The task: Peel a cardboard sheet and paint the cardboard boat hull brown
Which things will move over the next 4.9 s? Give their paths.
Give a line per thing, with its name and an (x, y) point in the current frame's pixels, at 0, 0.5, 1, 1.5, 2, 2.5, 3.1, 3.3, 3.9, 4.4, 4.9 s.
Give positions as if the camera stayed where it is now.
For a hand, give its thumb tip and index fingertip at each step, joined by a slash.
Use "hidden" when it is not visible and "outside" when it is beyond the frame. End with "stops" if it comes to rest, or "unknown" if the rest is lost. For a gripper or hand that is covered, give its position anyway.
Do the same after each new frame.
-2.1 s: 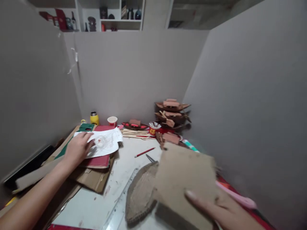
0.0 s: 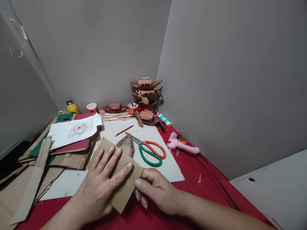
square brown cardboard sheet: (118, 176) (117, 188) (121, 194) (124, 200) (123, 194) (139, 159) (131, 180) (128, 179) (125, 188) (131, 184) (134, 183)
left hand: (119, 187)/(132, 165) (121, 209)/(142, 176) unknown
right hand: (134, 180)/(135, 194) (140, 191)/(142, 204) (152, 172)/(151, 185) (142, 168)/(141, 161) (135, 175)/(132, 167) (152, 146)/(151, 147) (144, 161)/(143, 164) (149, 157)/(146, 162) (151, 175)/(147, 185) (155, 174)/(152, 185) (154, 171)/(152, 183)

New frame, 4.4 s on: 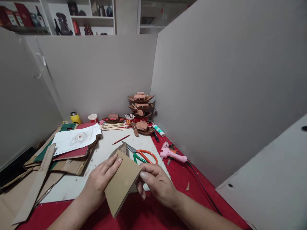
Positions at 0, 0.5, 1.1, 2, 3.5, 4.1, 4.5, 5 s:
square brown cardboard sheet: (122, 182) (124, 181) (123, 179) (124, 180) (123, 189) (121, 184) (119, 181) (121, 167)
left hand: (114, 176)/(121, 160) (112, 175)/(121, 160) (114, 175)/(121, 160) (113, 175)/(121, 160) (119, 183)/(123, 170) (117, 181)/(121, 169) (109, 170)/(109, 159) (87, 150)/(93, 148)
right hand: (139, 173)/(138, 183) (139, 171)/(138, 181) (137, 173)/(137, 182) (138, 172)/(138, 183) (140, 167)/(138, 169) (145, 161)/(140, 166) (137, 169)/(136, 165) (135, 172)/(132, 171)

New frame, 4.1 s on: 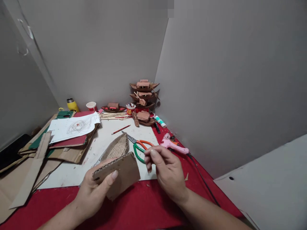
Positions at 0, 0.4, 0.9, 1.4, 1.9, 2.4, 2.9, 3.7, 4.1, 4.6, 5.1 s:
square brown cardboard sheet: (121, 175) (119, 172) (121, 158) (117, 206) (120, 212) (118, 198) (116, 187) (120, 195) (121, 196) (121, 198) (122, 182)
unpainted cardboard boat hull: (115, 149) (115, 149) (115, 149) (115, 149) (109, 157) (106, 130) (104, 132) stops
left hand: (117, 172)/(121, 159) (108, 161)/(108, 149) (84, 139)/(90, 137) (125, 203)/(133, 167) (103, 152)/(104, 148) (115, 144)/(112, 134) (125, 184)/(133, 161) (137, 195)/(133, 161) (137, 197)/(132, 161) (133, 184)/(132, 160) (123, 176)/(123, 191)
right hand: (148, 153)/(142, 158) (139, 161)/(137, 156) (136, 163)/(133, 163) (138, 184)/(131, 185) (141, 190)/(133, 190) (139, 180)/(134, 177) (134, 163)/(133, 159) (129, 175)/(135, 187) (130, 176)/(135, 188) (133, 180)/(138, 189) (129, 174)/(130, 182)

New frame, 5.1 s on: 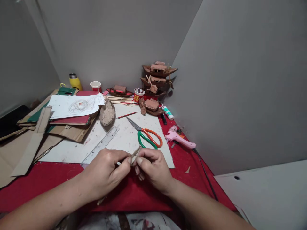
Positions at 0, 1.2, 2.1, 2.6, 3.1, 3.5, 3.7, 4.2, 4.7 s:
square brown cardboard sheet: (127, 166) (119, 167) (124, 172) (140, 137) (123, 152) (118, 143) (116, 142) (112, 136) (126, 146)
left hand: (128, 160)/(127, 175) (127, 152)/(126, 163) (127, 142)/(118, 156) (117, 128)/(122, 123) (124, 142)/(128, 143) (116, 136)/(119, 131) (115, 134)/(116, 127) (114, 140)/(120, 131) (121, 153)/(134, 137)
right hand: (135, 159)/(135, 167) (136, 148)/(134, 157) (133, 153)/(133, 158) (156, 149)/(158, 145) (127, 174)/(120, 174) (152, 143)/(150, 139) (139, 147)/(138, 153) (135, 141)/(133, 142) (134, 160)/(129, 171)

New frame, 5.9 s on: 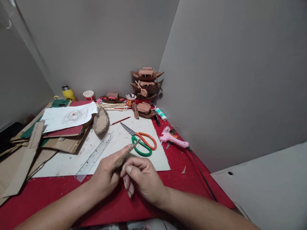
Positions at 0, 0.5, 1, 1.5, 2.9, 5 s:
square brown cardboard sheet: (124, 157) (124, 156) (124, 157) (123, 156) (120, 154) (94, 129)
left hand: (121, 164)/(131, 146) (121, 164)/(128, 145) (120, 165)/(130, 151) (123, 162)/(122, 174) (125, 155)/(125, 152) (84, 125)/(88, 123)
right hand: (122, 166)/(123, 176) (122, 167)/(123, 179) (123, 167)/(125, 176) (124, 156)/(127, 168) (124, 149)/(126, 160) unknown

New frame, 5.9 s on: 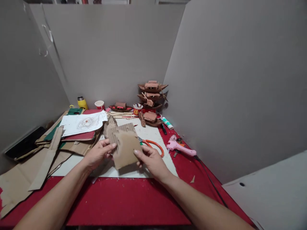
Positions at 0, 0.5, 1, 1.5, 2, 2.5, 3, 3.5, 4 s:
square brown cardboard sheet: (125, 146) (121, 148) (121, 150) (124, 160) (131, 174) (129, 175) (128, 170) (125, 170) (127, 165)
left hand: (119, 145)/(119, 146) (121, 150)/(124, 143) (119, 146)/(123, 141) (126, 152)/(129, 151) (139, 171)/(139, 174) (139, 171)/(136, 177) (135, 166)/(136, 171) (134, 166)/(135, 170) (131, 163)/(133, 166)
right hand: (134, 150)/(134, 153) (128, 160)/(130, 163) (130, 160)/(131, 167) (143, 152)/(142, 147) (134, 157)/(130, 152) (135, 160)/(131, 161) (139, 164)/(136, 167) (137, 161)/(131, 160) (140, 162)/(135, 163)

